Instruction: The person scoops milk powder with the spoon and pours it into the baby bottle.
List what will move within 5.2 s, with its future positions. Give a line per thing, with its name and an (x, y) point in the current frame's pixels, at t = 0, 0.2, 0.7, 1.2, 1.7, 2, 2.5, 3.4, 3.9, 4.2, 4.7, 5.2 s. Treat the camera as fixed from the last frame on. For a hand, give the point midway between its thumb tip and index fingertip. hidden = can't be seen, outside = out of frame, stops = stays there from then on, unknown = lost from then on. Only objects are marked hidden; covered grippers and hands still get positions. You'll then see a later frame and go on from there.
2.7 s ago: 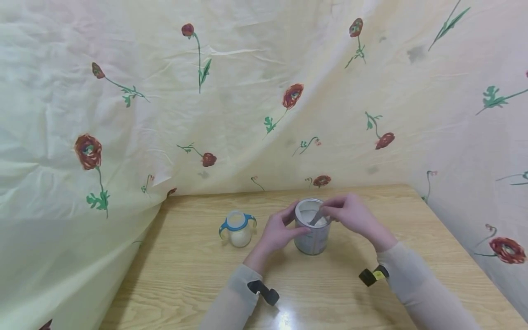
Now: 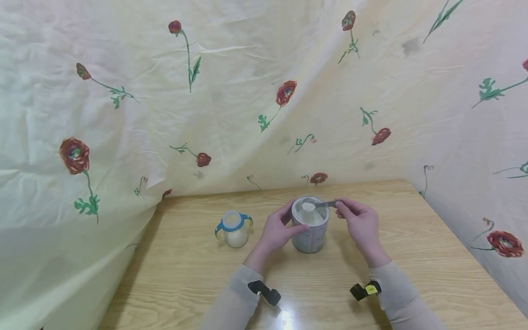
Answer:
small metal measuring spoon: (320, 205) (321, 205) (321, 205) (322, 207) (322, 206) (321, 203) (319, 197) (300, 191) (270, 191) (252, 200) (244, 202) (244, 204)
left hand: (310, 211) (310, 211) (311, 211) (311, 211) (311, 211) (306, 209) (288, 205) (239, 204) (231, 214) (233, 217) (236, 220) (238, 220)
right hand: (346, 201) (346, 201) (346, 201) (345, 202) (346, 201) (347, 200) (346, 197) (328, 192) (298, 191) (278, 198) (269, 202) (269, 202)

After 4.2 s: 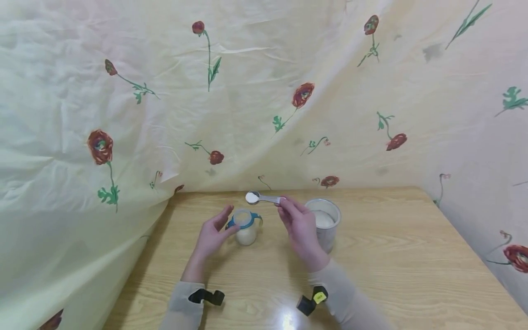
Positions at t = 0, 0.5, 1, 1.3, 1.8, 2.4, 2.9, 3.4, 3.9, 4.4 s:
small metal measuring spoon: (264, 199) (256, 201) (256, 203) (255, 206) (251, 213) stops
right hand: (290, 199) (280, 202) (280, 203) (278, 203) (267, 211) (264, 218) (265, 217) (265, 218) (265, 219) (268, 215)

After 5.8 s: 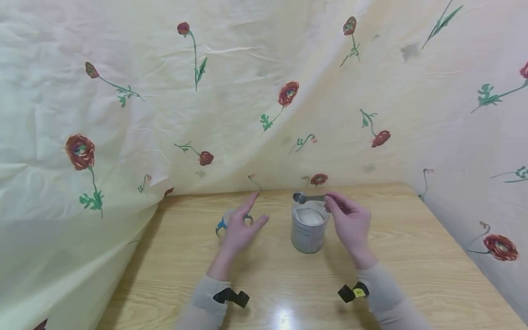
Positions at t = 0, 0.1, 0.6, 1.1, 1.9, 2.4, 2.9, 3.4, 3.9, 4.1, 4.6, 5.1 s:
small metal measuring spoon: (311, 198) (314, 199) (319, 207) (314, 210) (316, 216) (318, 223) (318, 221) (320, 210) (323, 207) stops
left hand: (272, 203) (280, 205) (302, 209) (305, 211) (314, 214) (314, 214) (315, 213) stops
right hand: (335, 196) (337, 197) (333, 208) (331, 213) (334, 218) (331, 222) (325, 217) (334, 199) (346, 199) stops

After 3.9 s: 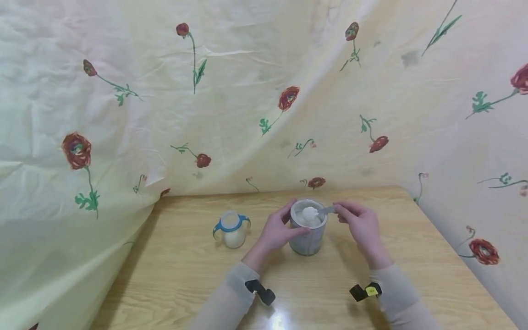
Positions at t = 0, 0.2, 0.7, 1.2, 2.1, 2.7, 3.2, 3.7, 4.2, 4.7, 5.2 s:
small metal measuring spoon: (322, 212) (322, 211) (322, 208) (319, 210) (321, 209) (321, 208) (321, 207) (319, 209) (319, 208) (320, 202) (305, 195)
left hand: (312, 212) (312, 212) (312, 213) (311, 215) (311, 215) (311, 214) (311, 214) (312, 214) (310, 214) (298, 212) (263, 207)
right hand: (345, 204) (345, 204) (347, 203) (344, 205) (347, 205) (346, 204) (344, 204) (343, 205) (344, 204) (346, 201) (331, 195)

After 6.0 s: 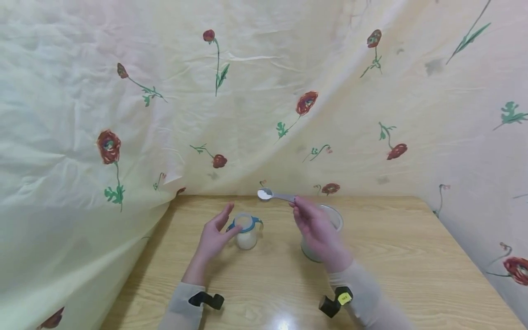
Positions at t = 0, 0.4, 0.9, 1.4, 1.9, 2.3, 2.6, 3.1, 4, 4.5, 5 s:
small metal measuring spoon: (276, 196) (261, 207) (257, 211) (255, 214) (253, 219) (254, 220) (254, 221) (253, 222) (255, 221) (255, 221) (258, 216)
left hand: (245, 214) (246, 220) (249, 223) stops
right hand: (305, 200) (286, 209) (282, 213) (279, 214) (272, 218) (268, 224) (267, 226) (265, 228) (269, 226) (269, 226) (275, 220)

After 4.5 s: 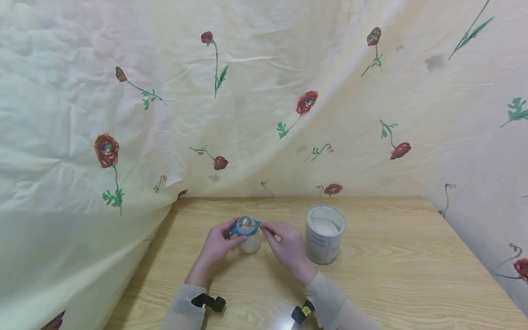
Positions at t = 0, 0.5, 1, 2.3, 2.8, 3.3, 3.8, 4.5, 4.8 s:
small metal measuring spoon: (256, 223) (258, 219) (288, 203) (331, 220) (328, 225) (331, 230) (329, 229) (336, 221) (337, 219)
left hand: (253, 226) (251, 224) (260, 210) (327, 223) stops
right hand: (270, 228) (276, 222) (311, 208) (348, 227) (348, 228) (349, 232) (337, 228) (362, 214) (366, 216)

